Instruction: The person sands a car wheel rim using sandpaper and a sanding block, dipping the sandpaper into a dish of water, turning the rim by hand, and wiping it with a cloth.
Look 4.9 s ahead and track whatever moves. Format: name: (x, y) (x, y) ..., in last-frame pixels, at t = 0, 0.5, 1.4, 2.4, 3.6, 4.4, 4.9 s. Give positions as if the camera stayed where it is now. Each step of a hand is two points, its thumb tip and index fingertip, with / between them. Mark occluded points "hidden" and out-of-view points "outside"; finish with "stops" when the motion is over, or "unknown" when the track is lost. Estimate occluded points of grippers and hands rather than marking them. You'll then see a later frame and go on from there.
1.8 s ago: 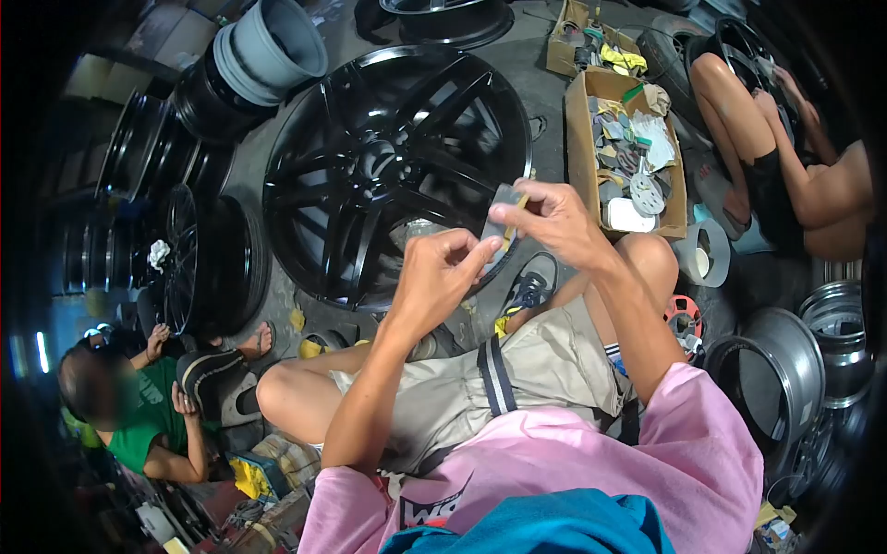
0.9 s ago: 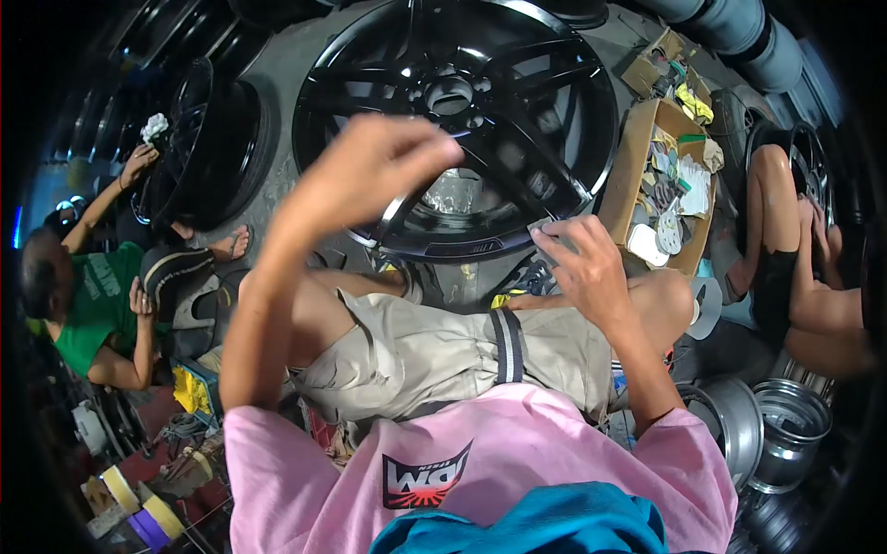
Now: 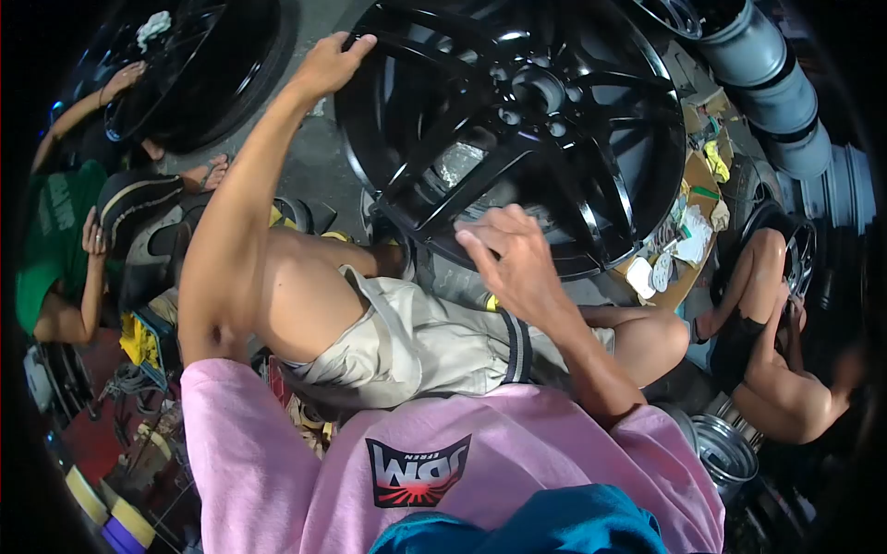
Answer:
gray and yellow sandpaper block: (466, 229) (461, 248) (442, 240) hidden (548, 270) hidden hidden
left hand: (376, 45)/(350, 37) (387, 60)/(368, 51) (386, 68)/(370, 52) stops
right hand: (474, 245)/(475, 241) (467, 274)/(461, 251) (449, 273)/(445, 244) (524, 297)/(512, 273) (554, 296)/(556, 276) (545, 293)/(545, 282) (539, 285)/(539, 272)

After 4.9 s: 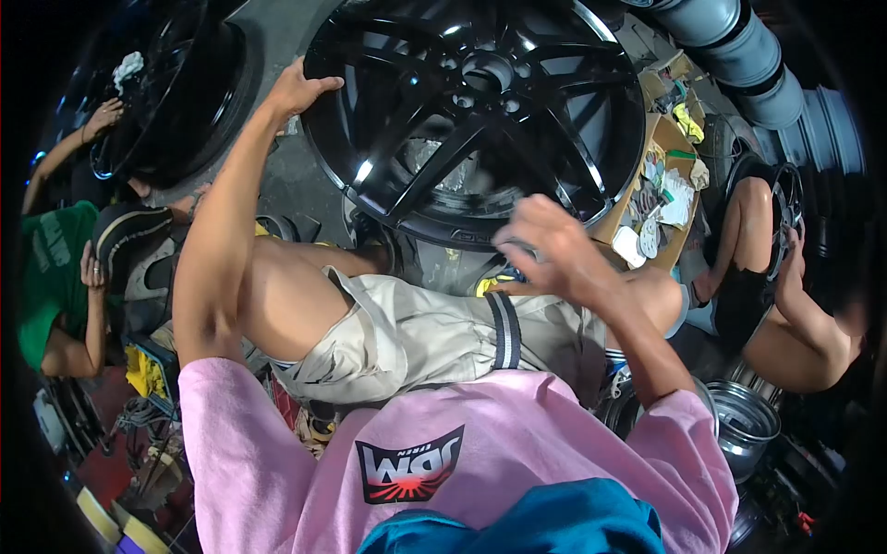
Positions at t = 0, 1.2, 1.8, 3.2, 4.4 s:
gray and yellow sandpaper block: hidden (577, 225) (615, 237) (602, 260) (581, 228)
left hand: (342, 81)/(326, 65) (504, 253)/(504, 214) (495, 273)/(510, 222) (558, 248)/(580, 218) (544, 233)/(573, 201)
right hand: (511, 252)/(508, 239) (572, 255)/(578, 228) (599, 255)/(606, 232) (596, 263)/(608, 265) (593, 256)/(587, 229)

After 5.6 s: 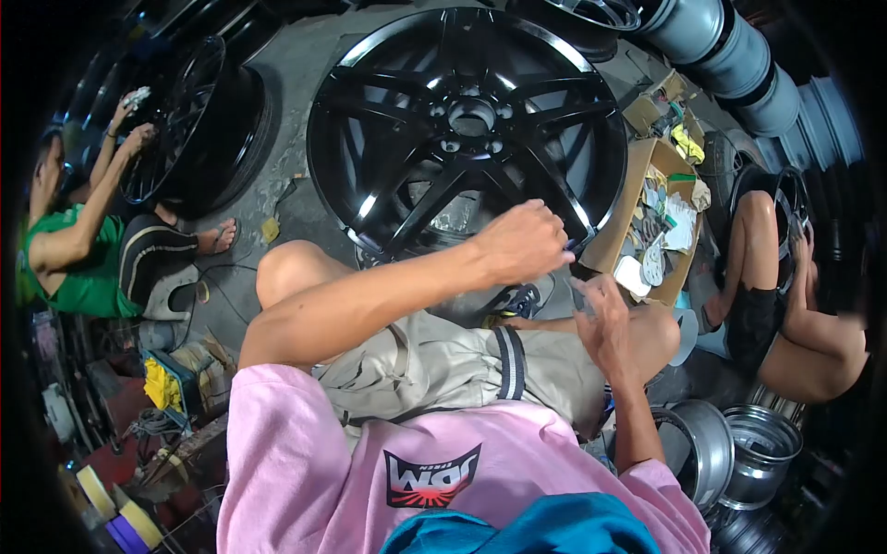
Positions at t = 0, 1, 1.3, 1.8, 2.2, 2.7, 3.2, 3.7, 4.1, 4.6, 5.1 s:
gray and yellow sandpaper block: (578, 285) (565, 257) (569, 237) (517, 276) (570, 240) (551, 226) (572, 235) (554, 192) (558, 203) (555, 195) (568, 228)
left hand: (570, 259)/(545, 241) (420, 177)/(392, 153) (420, 178)/(393, 152) (421, 176)/(400, 156) (420, 172)/(411, 168) (422, 174)/(411, 166) (421, 174)/(407, 171) (423, 175)/(411, 173) (424, 174)/(410, 168) (424, 175)/(401, 158) (421, 178)/(394, 155)
right hand: (576, 304)/(577, 286) (571, 265)/(571, 255) (566, 253)/(560, 239) (537, 297)/(527, 274) (579, 255)/(577, 235) (569, 235)/(564, 223) (582, 243)/(574, 230) (581, 207)/(549, 183) (580, 210)/(553, 192) (585, 208)/(549, 186) (580, 248)/(572, 228)

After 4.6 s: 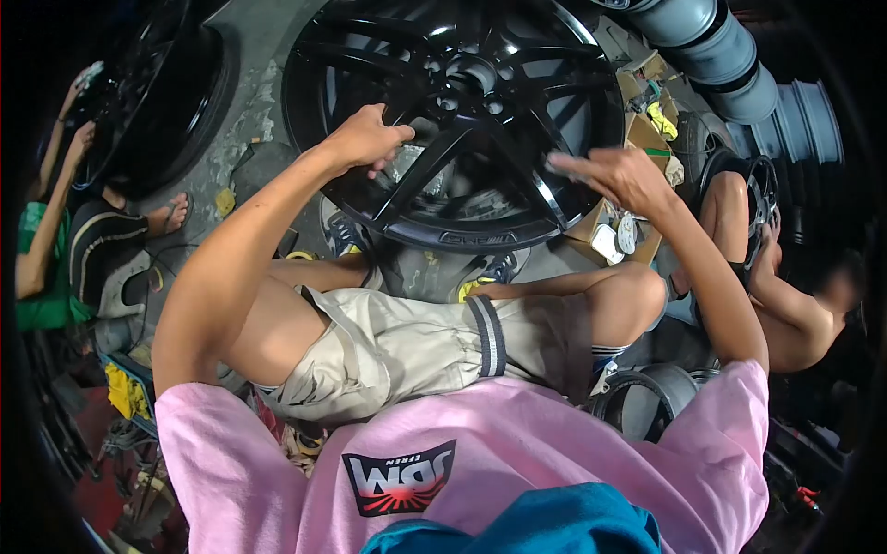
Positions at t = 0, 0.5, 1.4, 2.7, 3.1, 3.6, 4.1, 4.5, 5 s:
gray and yellow sandpaper block: (556, 163) (570, 198) (568, 206) (574, 203) (563, 211) (569, 216) (599, 138) (542, 70) (541, 68)
left hand: (414, 134)/(383, 115) (411, 137)/(375, 112) (410, 136)/(382, 120) (536, 158)/(511, 145) (559, 198)/(520, 182) (510, 98)/(472, 102) (312, 38)/(291, 60) (308, 94)/(281, 129) (295, 93)/(286, 151)
right hand: (584, 178)/(552, 153) (581, 218)/(574, 198) (577, 222)/(571, 206) (581, 224)/(580, 203) (580, 232)/(571, 213) (582, 226)/(577, 216) (608, 142)/(606, 148) (561, 69)/(560, 68) (555, 62)/(558, 72)

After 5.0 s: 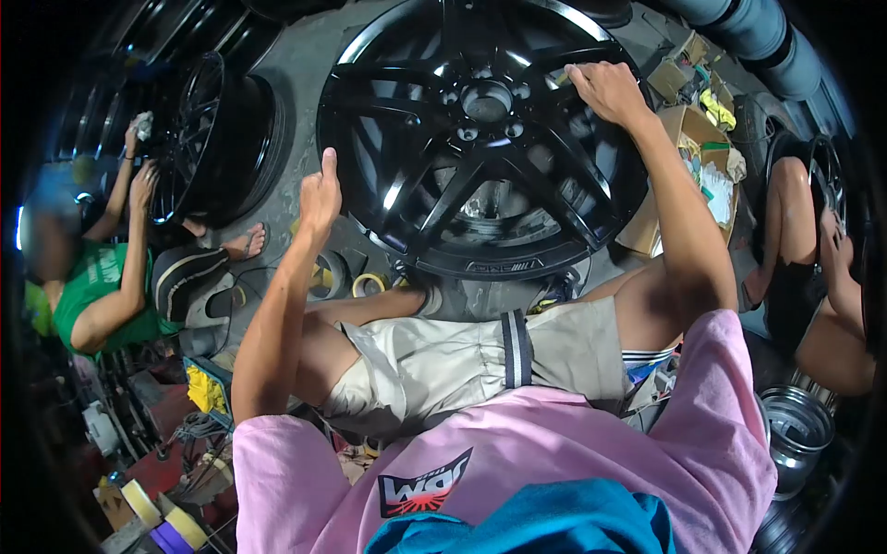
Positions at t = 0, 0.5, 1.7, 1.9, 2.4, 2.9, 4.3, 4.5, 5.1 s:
gray and yellow sandpaper block: (559, 78) (571, 97) (597, 210) (585, 216) (617, 168) (602, 211) (612, 199) (577, 238) (651, 175)
left hand: (329, 146)/(334, 193) (328, 100)/(322, 148) (327, 94)/(322, 106) (333, 87)/(326, 85) (429, 162)/(388, 108) (414, 125)/(387, 128) (417, 118)/(386, 108) (469, 118)/(452, 103) (604, 239)/(603, 193)
right hand: (568, 69)/(579, 78) (574, 91)/(583, 103) (608, 244)/(599, 227) (603, 225)/(597, 211) (614, 196)/(618, 189) (618, 221)/(613, 201) (617, 220)/(613, 209) (596, 256)/(589, 233) (647, 192)/(651, 175)

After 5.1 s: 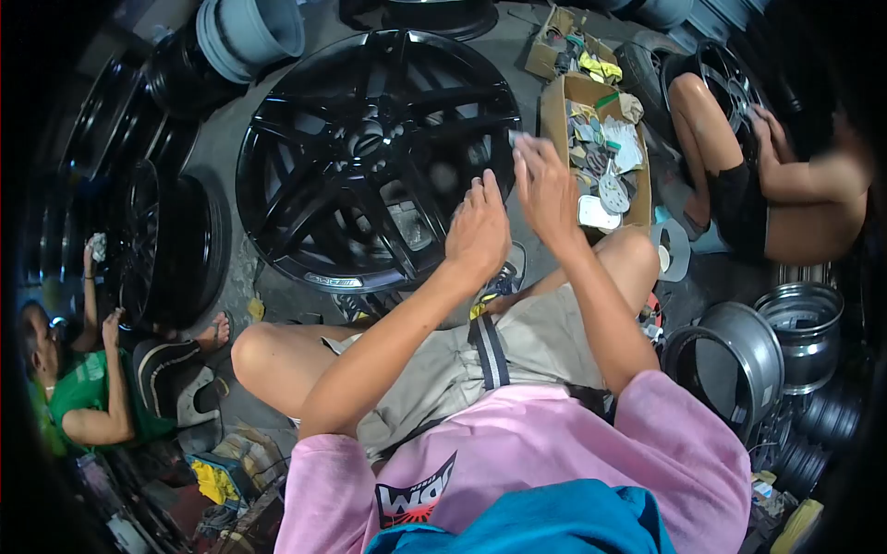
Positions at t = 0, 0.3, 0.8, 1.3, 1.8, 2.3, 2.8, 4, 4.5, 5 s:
gray and yellow sandpaper block: (518, 140) (522, 157) (538, 196) (502, 238) (191, 338) (300, 378) (281, 364) hidden hidden hidden
left hand: (503, 215)/(485, 175) (498, 210)/(476, 181) (503, 233)/(479, 190) (494, 244)/(481, 250) (191, 356)/(202, 351) (295, 382)/(300, 390) (278, 370)/(283, 375) (348, 380)/(349, 383) (326, 393)/(328, 395) (339, 376)/(341, 379)
right hand: (520, 156)/(519, 140) (525, 170)/(522, 165) (565, 193)/(538, 198) (526, 224)/(504, 235) (406, 221)/(408, 199) (405, 207)/(418, 168) (409, 210)/(437, 186) (382, 215)/(384, 183) (315, 336)/(314, 330) (327, 336)/(329, 328)

